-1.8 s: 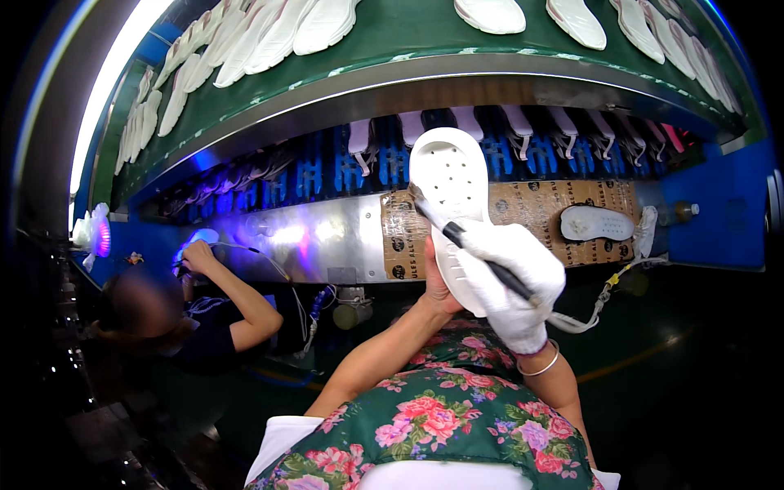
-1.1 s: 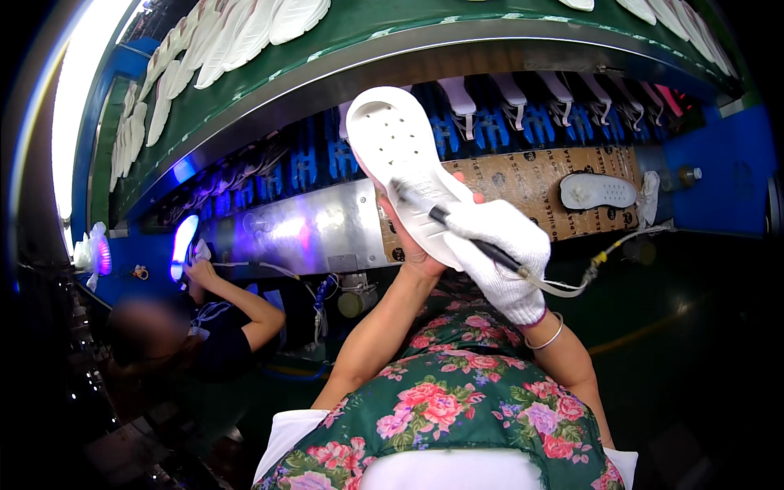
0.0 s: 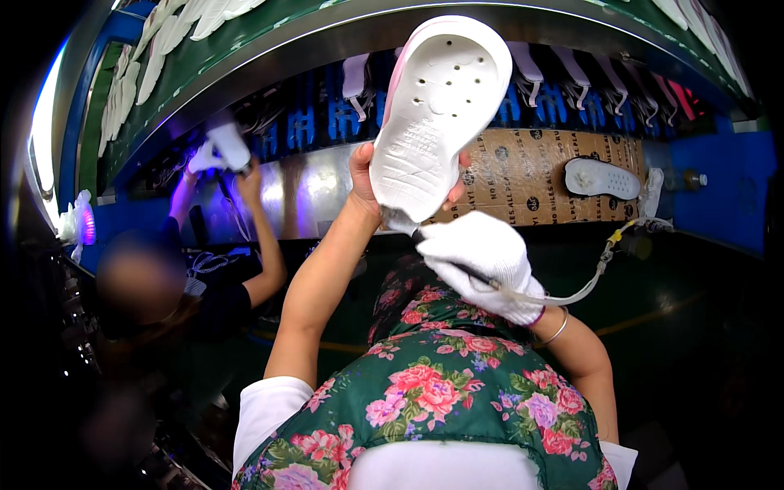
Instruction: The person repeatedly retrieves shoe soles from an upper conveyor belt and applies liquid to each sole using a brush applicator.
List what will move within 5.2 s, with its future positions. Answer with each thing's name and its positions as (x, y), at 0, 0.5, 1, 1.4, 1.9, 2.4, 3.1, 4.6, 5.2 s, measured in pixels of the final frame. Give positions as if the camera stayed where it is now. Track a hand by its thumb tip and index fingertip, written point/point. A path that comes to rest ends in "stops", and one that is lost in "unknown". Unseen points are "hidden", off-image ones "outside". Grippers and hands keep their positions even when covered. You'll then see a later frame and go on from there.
black brush applicator with hose: (443, 252) (435, 265) (446, 237) (500, 155) (508, 203) (480, 219) (480, 225) (478, 211) (495, 176)
white shoe sole with pink trim: (435, 120) (483, 157) (461, 130) (436, 158) outside outside stops
white shoe sole with pink trim: outside outside outside outside hidden hidden hidden hidden (190, 99)
left hand: (351, 146)/(452, 118) (379, 153)/(462, 142) (371, 145)/(448, 122) (376, 156)/(442, 149) (283, 34)/outside outside (196, 64)/(186, 73) (238, 13)/(226, 7) (176, 148)/(162, 156)
right hand: (437, 256)/(432, 245) (438, 279)/(426, 267) (443, 251)/(442, 234) (488, 170)/(484, 155) (506, 212)/(508, 192) (470, 224)/(471, 209) (467, 227)/(469, 216) (471, 212)/(471, 199) (506, 182)/(503, 162)

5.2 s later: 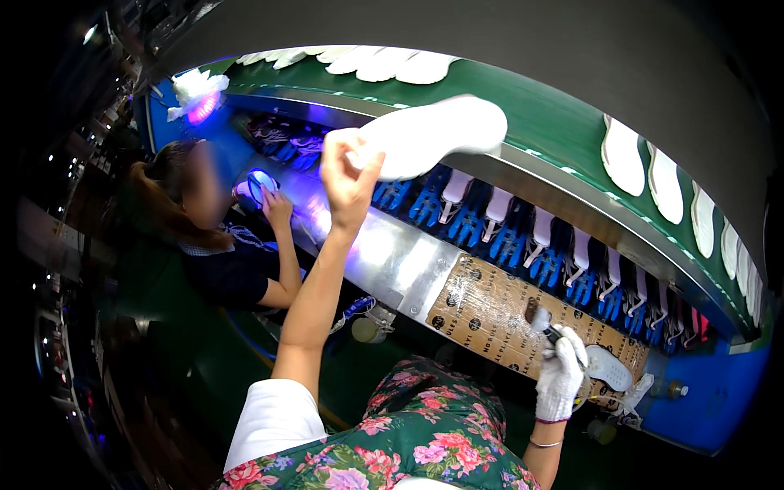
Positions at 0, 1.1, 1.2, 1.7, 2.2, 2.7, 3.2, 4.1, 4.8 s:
black brush applicator with hose: (555, 337) (540, 330) (552, 331) (519, 328) (481, 355) (469, 362) (465, 367) (472, 363) (535, 339)
white shoe sole with pink trim: (426, 137) (508, 329) (515, 337) (507, 317) (490, 283) (488, 267) (513, 276) (498, 321) (500, 309)
left hand: (375, 154)/(359, 147) (467, 289)/(526, 327) (475, 298)/(529, 331) (466, 279)/(521, 307) (439, 252)/(507, 294) (435, 232)/(498, 275) (471, 228)/(524, 276) (531, 312)/(510, 311) (504, 309)/(519, 307)
right hand: (560, 344)/(565, 330) (532, 336)/(544, 323) (538, 334)/(548, 323) (512, 339)/(520, 325) (478, 362)/(482, 351) (466, 364)/(466, 355) (456, 378)/(460, 366) (467, 362)/(470, 353) (528, 341)/(535, 330)

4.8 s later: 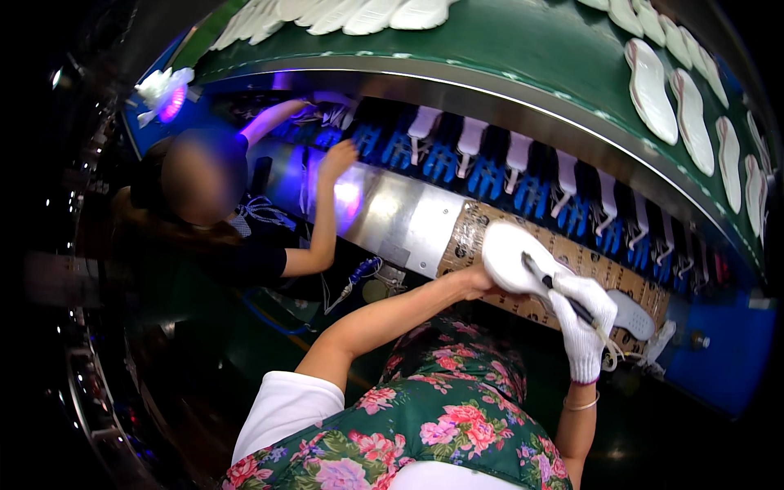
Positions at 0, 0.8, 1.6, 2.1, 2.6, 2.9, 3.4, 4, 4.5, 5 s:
black brush applicator with hose: (564, 294) (576, 282) (565, 286) (527, 295) (536, 291) (529, 297) (502, 326) (528, 306) (540, 295) (571, 301)
white shoe sole with pink trim: (524, 263) (548, 257) (541, 244) (538, 221) (527, 212) (541, 213) (573, 245) (584, 258) (551, 222) (538, 209)
left hand: (528, 260)/(543, 257) (500, 244)/(551, 248) (488, 236)/(551, 242) (485, 222)/(553, 239) (464, 200)/(545, 220) (473, 192)/(545, 210) (495, 212)/(561, 231) (514, 211)/(563, 239) (509, 198)/(546, 213) (441, 205)/(525, 206)
right hand: (556, 296)/(563, 284) (563, 299)/(578, 281) (549, 297)/(562, 281) (524, 301)/(531, 291) (521, 307)/(528, 292) (512, 310)/(520, 295) (499, 334)/(503, 322) (514, 320)/(521, 307) (529, 305)/(536, 292) (566, 314)/(573, 299)

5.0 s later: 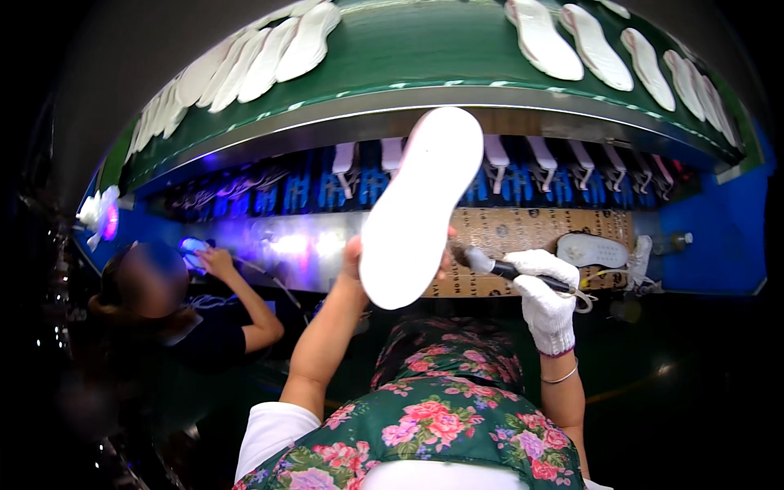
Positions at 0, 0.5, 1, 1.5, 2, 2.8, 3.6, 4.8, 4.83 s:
black brush applicator with hose: (512, 272) (500, 282) (488, 282) (489, 267) (437, 272) (432, 288) (415, 289) (409, 326) (408, 325)
white shoe sole with pink trim: (420, 206) (461, 55) stops
white shoe sole with pink trim: (309, 40) (309, 40) (289, 98) (278, 146) (415, 311) (418, 281) (369, 240) (421, 260) (422, 262)
left hand: (346, 234)/(435, 202) (429, 61)/(474, 53) (328, 75)/(331, 75) (212, 183)/(212, 173) (405, 262)/(437, 266) (385, 253)/(452, 246) (331, 231)/(414, 226) (427, 208)/(463, 239) (436, 215)/(463, 242)
right hand: (513, 285)/(513, 269) (500, 285)/(503, 272) (484, 286)/(486, 273) (493, 273)/(491, 258) (439, 289)/(440, 269) (437, 293)/(432, 281) (415, 304)/(406, 291) (411, 333)/(400, 323) (410, 334)/(401, 323)

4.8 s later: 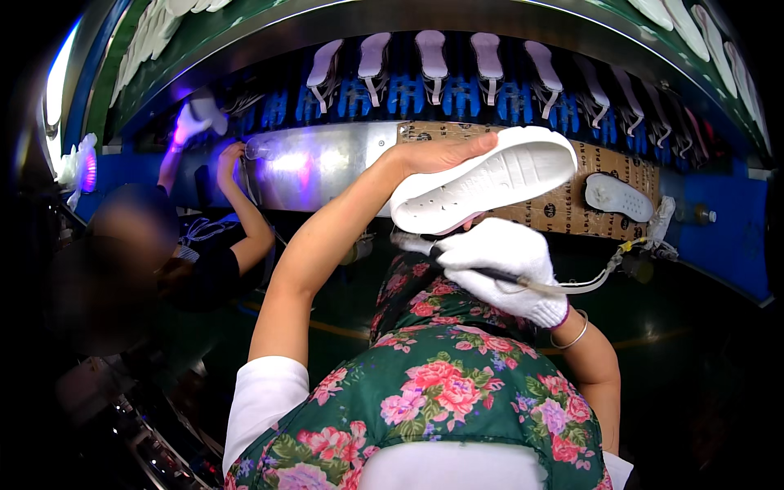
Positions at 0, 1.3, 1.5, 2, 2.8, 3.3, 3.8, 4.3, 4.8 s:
black brush applicator with hose: (456, 260) (510, 203) (524, 202) (501, 200) (502, 193) (480, 220) (477, 225) (487, 231) (482, 221)
white shoe sole with pink trim: (485, 183) (470, 174) (479, 169) (479, 176) (462, 140) (451, 113) (476, 105) (524, 130) (528, 122)
left hand: (491, 126)/(509, 162) (402, 167)/(469, 155) (423, 163)/(497, 155) (445, 176)/(505, 175) (419, 148)/(499, 139) (394, 123)/(491, 120) (394, 102)/(496, 107) (409, 113)/(516, 131) (417, 98)/(516, 118)
right hand: (455, 271)/(449, 258) (506, 219)/(512, 200) (520, 209)/(529, 192) (498, 215)/(507, 189) (491, 209)/(495, 194) (479, 223)/(481, 206) (474, 235)/(477, 218) (481, 244)/(484, 224) (476, 239)/(478, 221)

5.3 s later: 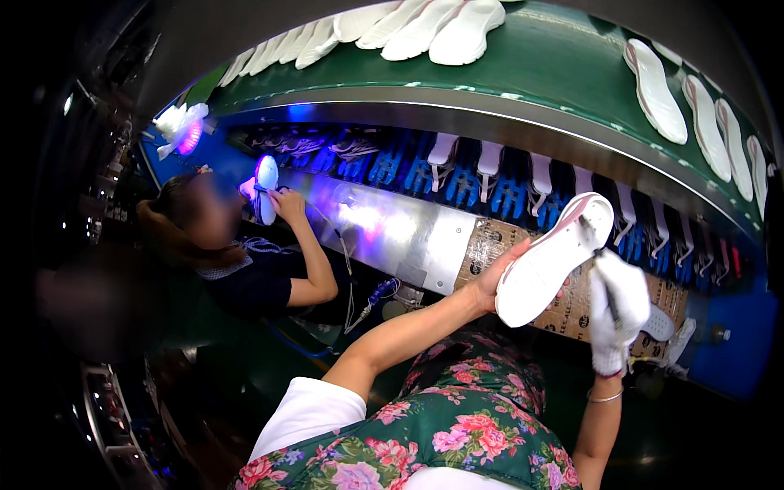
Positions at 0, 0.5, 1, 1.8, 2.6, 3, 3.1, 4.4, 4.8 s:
black brush applicator with hose: (603, 269) (583, 306) (564, 311) (577, 289) (531, 271) (522, 292) (547, 276) (499, 301) (482, 310)
white shoe sole with pink trim: (554, 258) (567, 129) (583, 73) (583, 73) (583, 73) (583, 73) (583, 73) hidden hidden
white shoe sole with pink trim: (467, 32) (467, 32) (467, 32) (388, 207) (493, 273) (507, 282) (502, 279) (487, 208) (518, 226)
left hand: (519, 230)/(565, 250) (498, 100)/(587, 113) (574, 100)/(614, 120) (320, 161)/(329, 144) (451, 243)/(527, 268) (470, 251)/(532, 264) (462, 250)/(530, 274) (432, 182)/(509, 206) (485, 186)/(539, 236)
right hand: (593, 277)/(599, 266) (584, 311)/(590, 297) (559, 311)/(564, 299) (580, 303)/(584, 283) (527, 281)/(534, 265) (522, 300)/(527, 284) (535, 288)/(542, 271) (491, 312)/(489, 298) (477, 326)/(470, 309)

